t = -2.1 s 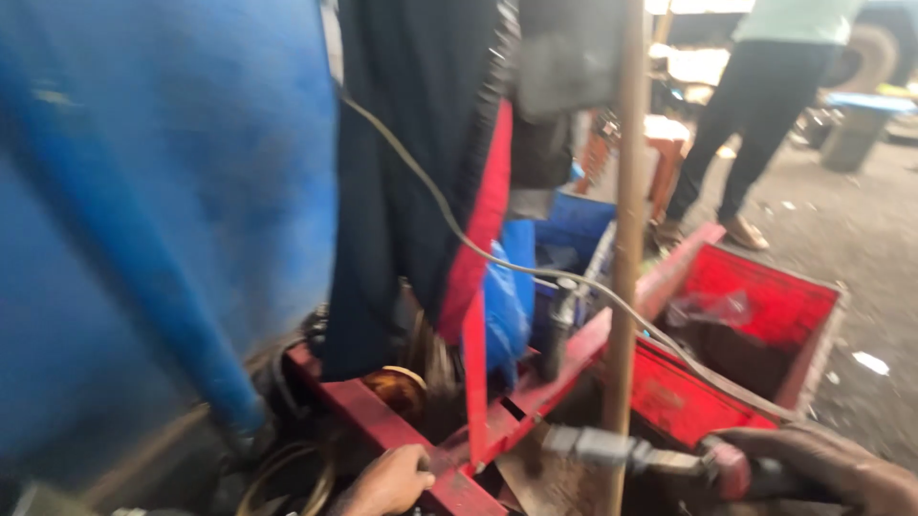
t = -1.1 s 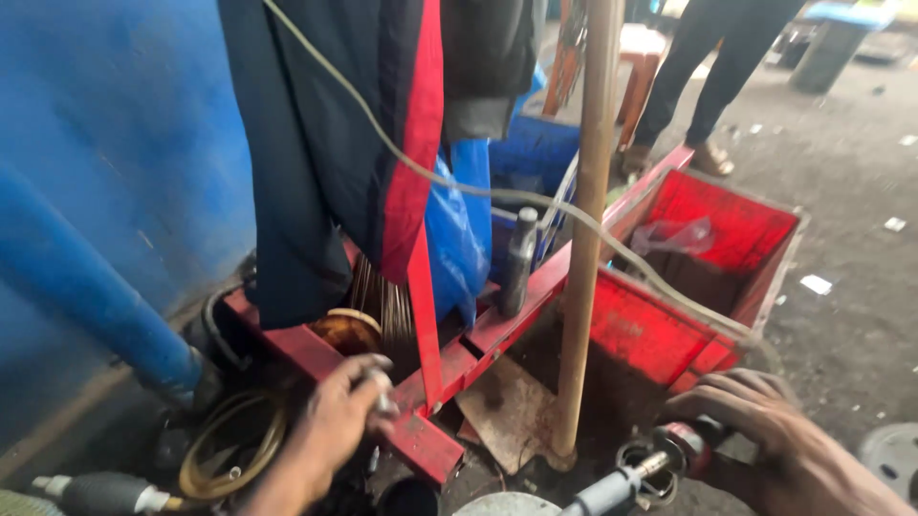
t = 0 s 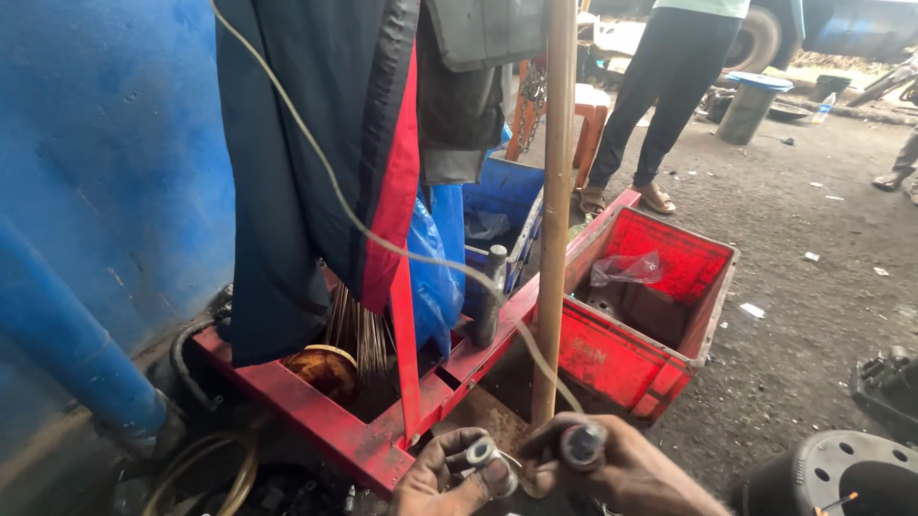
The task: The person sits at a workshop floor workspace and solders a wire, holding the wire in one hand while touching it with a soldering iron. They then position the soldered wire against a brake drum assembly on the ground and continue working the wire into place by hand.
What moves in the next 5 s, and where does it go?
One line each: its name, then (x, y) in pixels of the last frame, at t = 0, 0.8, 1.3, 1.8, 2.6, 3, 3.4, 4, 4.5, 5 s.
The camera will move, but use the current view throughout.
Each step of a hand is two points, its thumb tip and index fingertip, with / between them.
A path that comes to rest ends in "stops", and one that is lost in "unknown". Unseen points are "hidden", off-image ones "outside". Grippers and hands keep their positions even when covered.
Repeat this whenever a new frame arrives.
soldering iron with red collar: (582, 446) (586, 433) (578, 442) (608, 439) (602, 439) (603, 438) (602, 438) (602, 441) (600, 440) (595, 438)
small spool of solder wire: (491, 466) (449, 502) (401, 474) outside outside outside outside outside outside (419, 512)
left hand: (497, 466)/(484, 443) (463, 471)/(482, 470) (450, 473)/(436, 460) outside outside outside outside outside outside (479, 491)/(462, 492)
right hand: (541, 476)/(530, 452) (535, 471)/(547, 471) (572, 469)/(561, 440) (572, 456)/(574, 421) (571, 456)/(570, 418) (572, 454)/(578, 423) (574, 455)/(577, 424) (576, 457)/(578, 423) (573, 459)/(574, 421) (585, 454)/(578, 419)

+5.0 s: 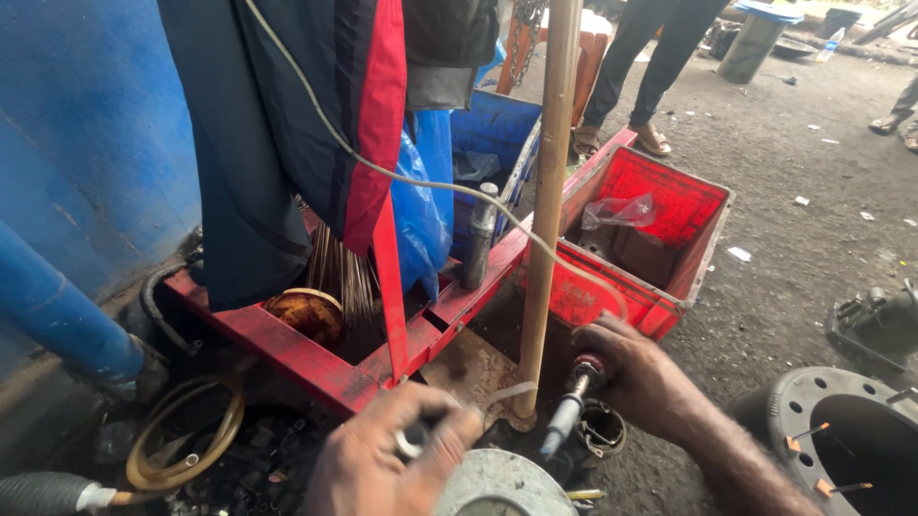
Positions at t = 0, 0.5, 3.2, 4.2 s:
soldering iron with red collar: (585, 373) (536, 492) (440, 512) (440, 512)
small spool of solder wire: (413, 441) (343, 388) hidden outside
left hand: (477, 423)/(458, 423) (388, 366)/(367, 350) (145, 369)/(142, 390) outside
right hand: (581, 387)/(577, 354) (560, 441)/(538, 417) (578, 450)/(569, 436) outside

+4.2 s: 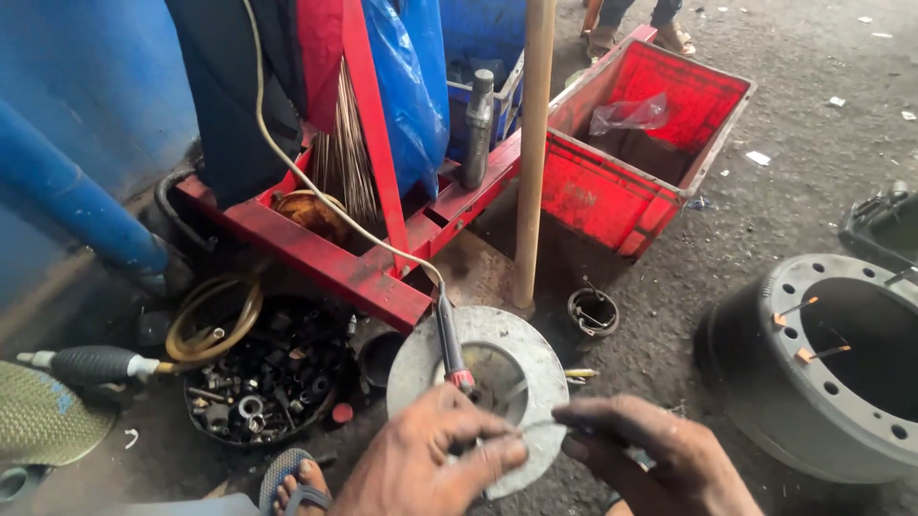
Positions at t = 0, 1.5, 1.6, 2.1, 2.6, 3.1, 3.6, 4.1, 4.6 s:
soldering iron with red collar: (459, 380) (405, 333) (403, 335) (481, 410) (455, 391) (433, 382) (419, 382) (482, 430) (474, 427)
short black wire with bare end: (567, 421) (625, 408) (623, 411) (634, 395) (689, 367) (669, 383) (659, 403) (677, 402) (698, 400)
left hand: (509, 447)/(503, 429) (396, 321)/(421, 303) (392, 318)/(417, 303) (456, 406)/(479, 379) (449, 385)/(460, 370) (440, 368)/(459, 335) (443, 366)/(454, 332) (491, 420)/(512, 399) (495, 422)/(525, 400)
right hand: (583, 462)/(569, 415) (670, 418)/(657, 408) (667, 420)/(654, 407) (678, 408)/(667, 398) (736, 384)/(719, 380) (714, 400)/(698, 396) (696, 414)/(684, 417) (709, 414)/(695, 414) (734, 414)/(715, 417)

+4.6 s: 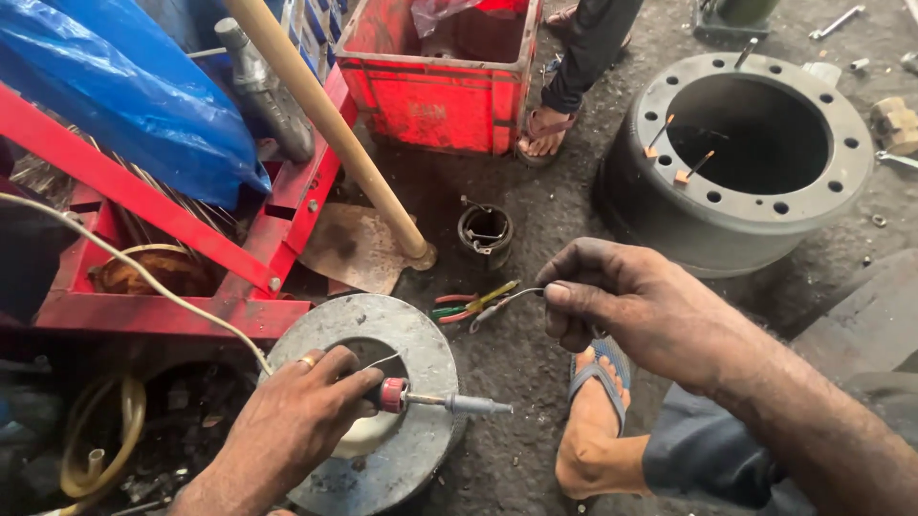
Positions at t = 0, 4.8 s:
right hand: (551, 293)/(542, 302) (600, 434)/(593, 432)

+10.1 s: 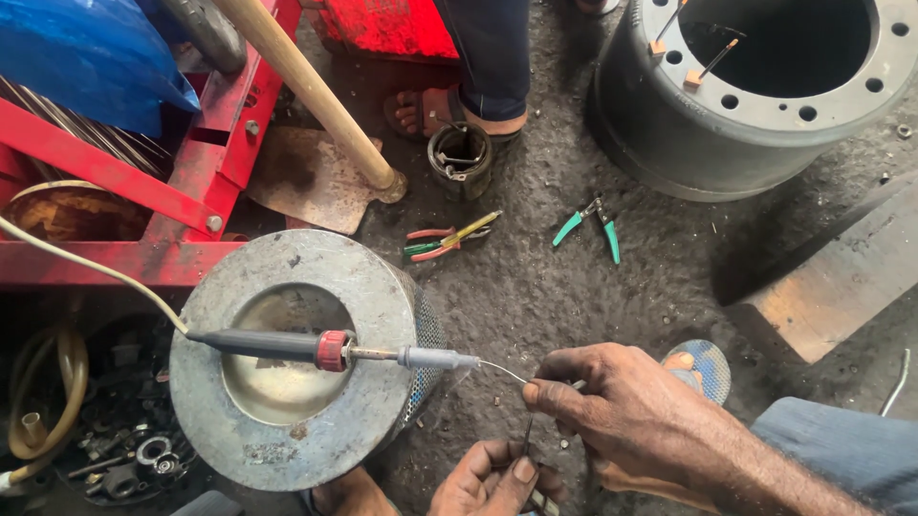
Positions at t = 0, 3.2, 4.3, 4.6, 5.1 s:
small spool of solder wire: (575, 387) hidden (616, 313) (582, 324) (572, 355)
short black wire with bare end: (526, 436) hidden (476, 388) (480, 388) (459, 385)
right hand: (522, 391)/(540, 416) (579, 337)/(576, 316) (579, 333)/(589, 319) (553, 342)/(558, 328) (541, 374)/(545, 361)

